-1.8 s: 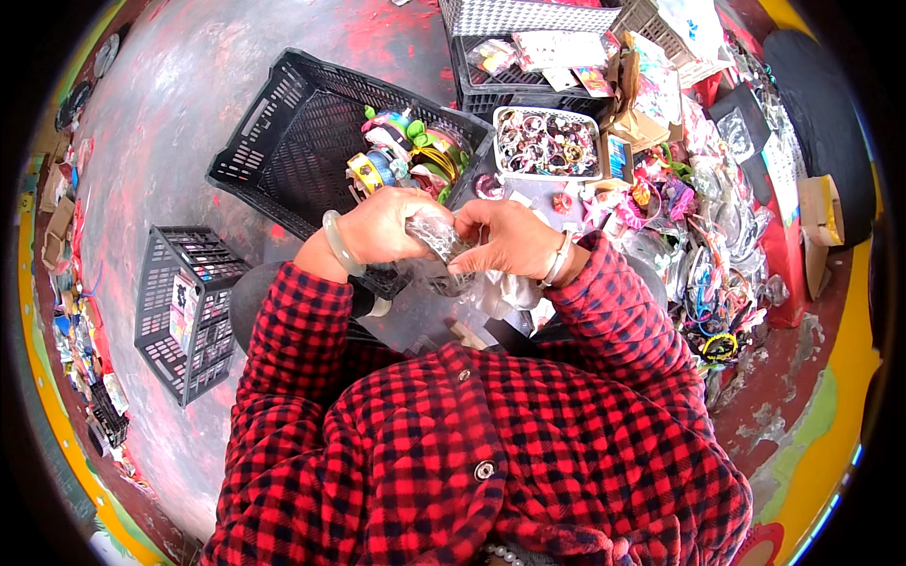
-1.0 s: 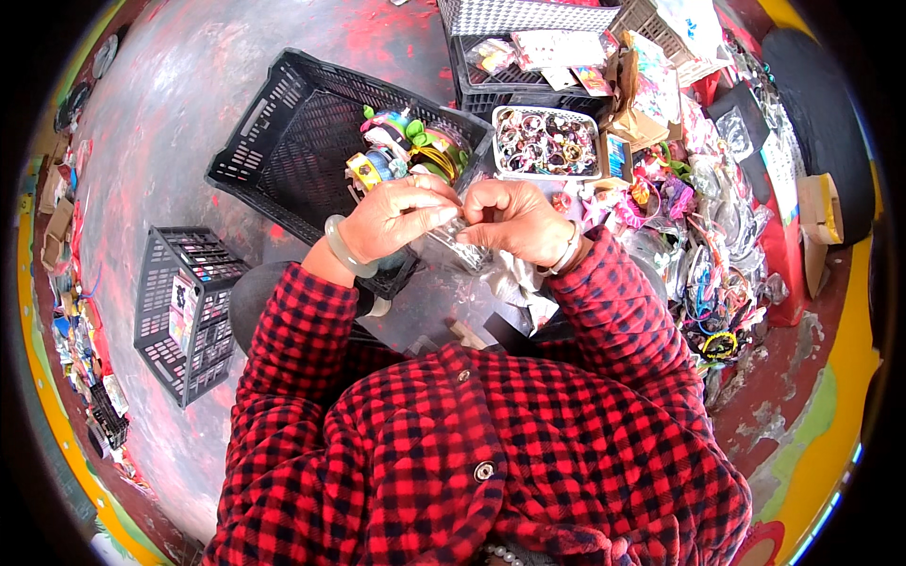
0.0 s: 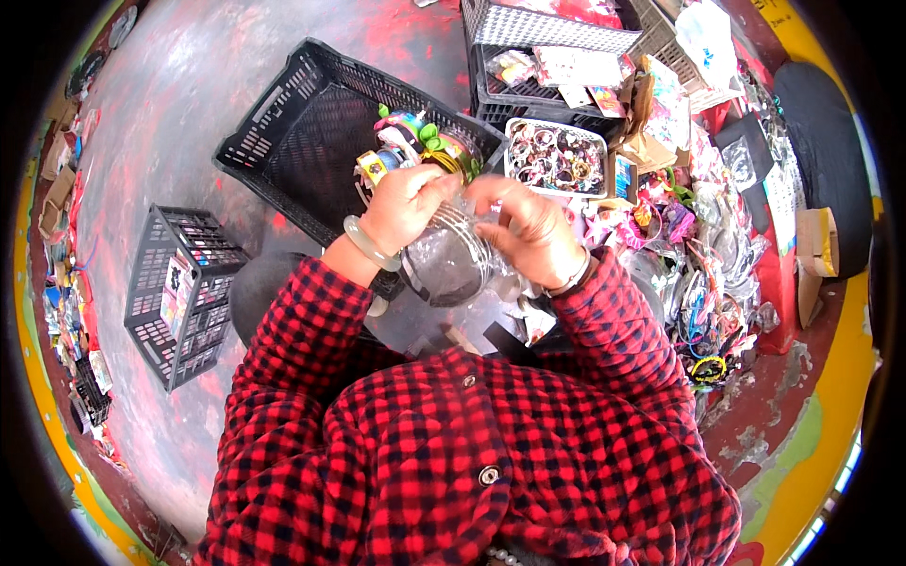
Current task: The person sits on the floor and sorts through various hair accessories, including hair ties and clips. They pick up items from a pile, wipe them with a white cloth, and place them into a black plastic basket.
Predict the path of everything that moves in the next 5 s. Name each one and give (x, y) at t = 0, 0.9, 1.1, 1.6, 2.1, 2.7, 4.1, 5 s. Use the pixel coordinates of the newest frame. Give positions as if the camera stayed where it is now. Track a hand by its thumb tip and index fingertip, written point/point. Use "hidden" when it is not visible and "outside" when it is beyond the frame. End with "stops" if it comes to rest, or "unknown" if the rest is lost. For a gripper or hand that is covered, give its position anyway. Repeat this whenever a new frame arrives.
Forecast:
clear plastic bag of dark headbands: (447, 255) (446, 274) (449, 274) (448, 289) (441, 304) (446, 312) (470, 225) (468, 235)
white cloth: (529, 308) (529, 315) (530, 314) (524, 323) hidden hidden (532, 262) (529, 289)
left hand: (454, 181)/(449, 189) (465, 194)/(452, 206) (463, 190)/(450, 207) (467, 208)/(459, 215) (470, 233)/(458, 236) (479, 254)/(467, 254) (464, 203)/(452, 165) (473, 224)/(474, 175)
right hand: (481, 229)/(478, 204) (474, 243)/(480, 237) (475, 238)/(482, 234) (488, 264)/(496, 256) (487, 264)/(484, 234) (485, 300)/(483, 296) (515, 211)/(524, 201) (499, 221)/(514, 247)

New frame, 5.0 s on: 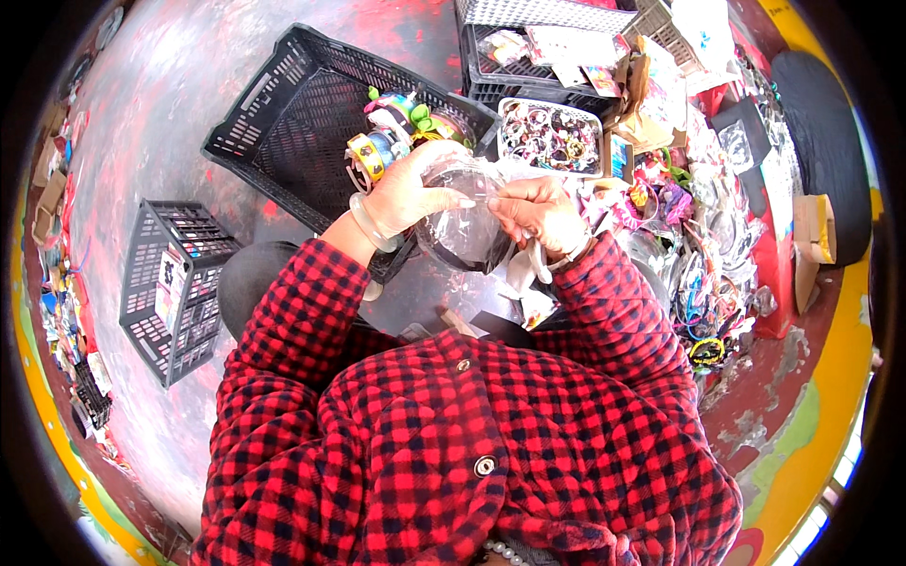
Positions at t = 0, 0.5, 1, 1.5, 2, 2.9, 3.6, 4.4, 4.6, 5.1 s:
clear plastic bag of dark headbands: (462, 215) (462, 221) (457, 192) (464, 211) (469, 228) (462, 194) (470, 212) (463, 198) (428, 160) (433, 115)
white cloth: (525, 269) (536, 280) (538, 252) (527, 269) (521, 267) (541, 245) (531, 262) (616, 203) (623, 183) (626, 182)
left hand: (466, 204)/(466, 153) (461, 205)/(471, 159) (458, 190)/(452, 142) (480, 220)/(468, 161) (475, 241)/(484, 174) (454, 174)/(455, 151) (463, 228)/(464, 158) (413, 211)/(433, 150) (373, 176)/(370, 119) (360, 129)/(354, 117)
right hand: (492, 199)/(508, 226) (502, 206)/(516, 226) (496, 210)/(496, 192) (482, 222)/(489, 221) (487, 204)/(492, 220) (511, 184)/(512, 183) (495, 214)/(502, 220) (639, 132)/(638, 145) (658, 134)/(649, 141) (664, 139)/(647, 138)

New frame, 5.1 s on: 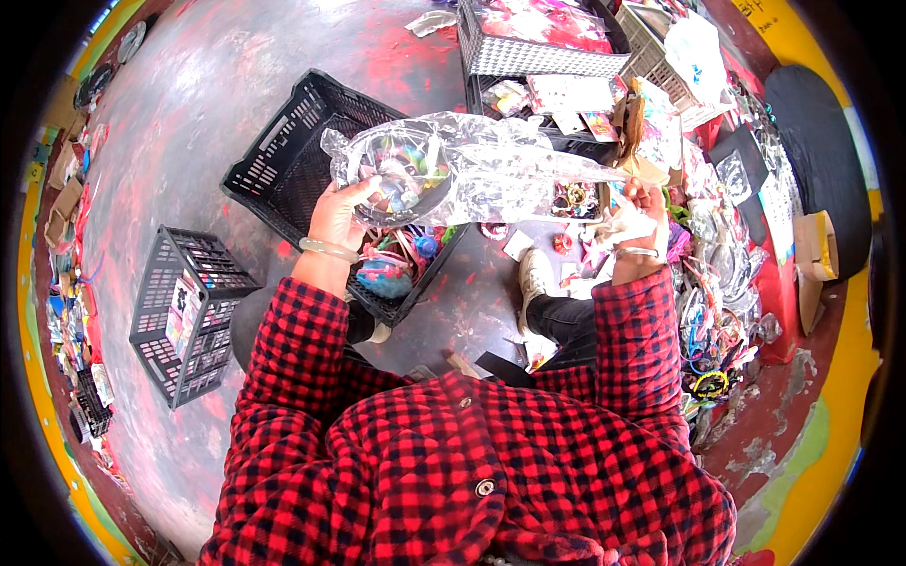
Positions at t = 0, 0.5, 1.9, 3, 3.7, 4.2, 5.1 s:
clear plastic bag of dark headbands: (439, 170) (437, 159) (512, 223) (437, 139) (521, 150) (525, 152) (478, 184)
white cloth: (620, 226) (574, 255) (599, 275) (545, 278) (525, 253) (527, 252) (533, 276)
left hand: (372, 181)/(367, 169) (359, 175)/(368, 161) (426, 199)/(443, 196) (343, 159)/(346, 150) (425, 161)/(430, 147) (418, 159)/(428, 155) (413, 164)/(435, 155)
right hand: (655, 182)/(638, 182) (573, 178)/(565, 174) (593, 217)/(575, 198) (560, 205)/(548, 217) (549, 178)/(531, 177) (555, 179)/(546, 176) (507, 246)/(502, 238)

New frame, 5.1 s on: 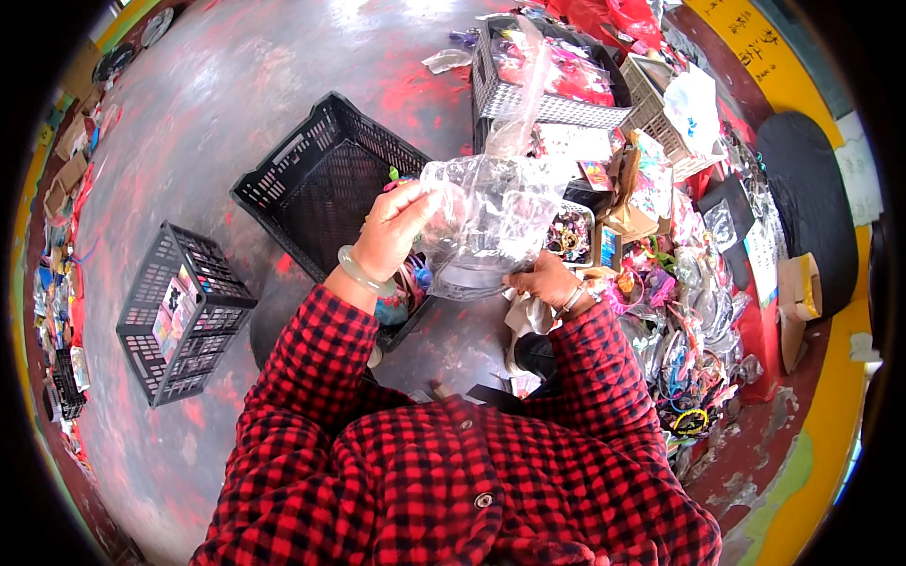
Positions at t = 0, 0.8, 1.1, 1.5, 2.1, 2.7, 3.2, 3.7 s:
clear plastic bag of dark headbands: (488, 222) (497, 220) (493, 251) (492, 261) (483, 276) (482, 260) (487, 222) (481, 248)
white cloth: (529, 311) (493, 306) (506, 301) (509, 301) (515, 307) (517, 302) (506, 299) (541, 303)
left hand: (437, 197)/(455, 192) (468, 235)/(468, 229) (480, 252)/(482, 245) (489, 252)/(491, 241) (494, 257)/(490, 256) (477, 240)/(478, 239) (483, 242)/(491, 240) (465, 254)/(477, 260)
right hand: (507, 282)/(502, 275) (512, 228)/(490, 237) (502, 238)/(498, 239) (507, 248)/(507, 248) (510, 244)/(514, 253) (501, 255)/(513, 250) (505, 256)/(506, 252) (527, 246)/(523, 227)

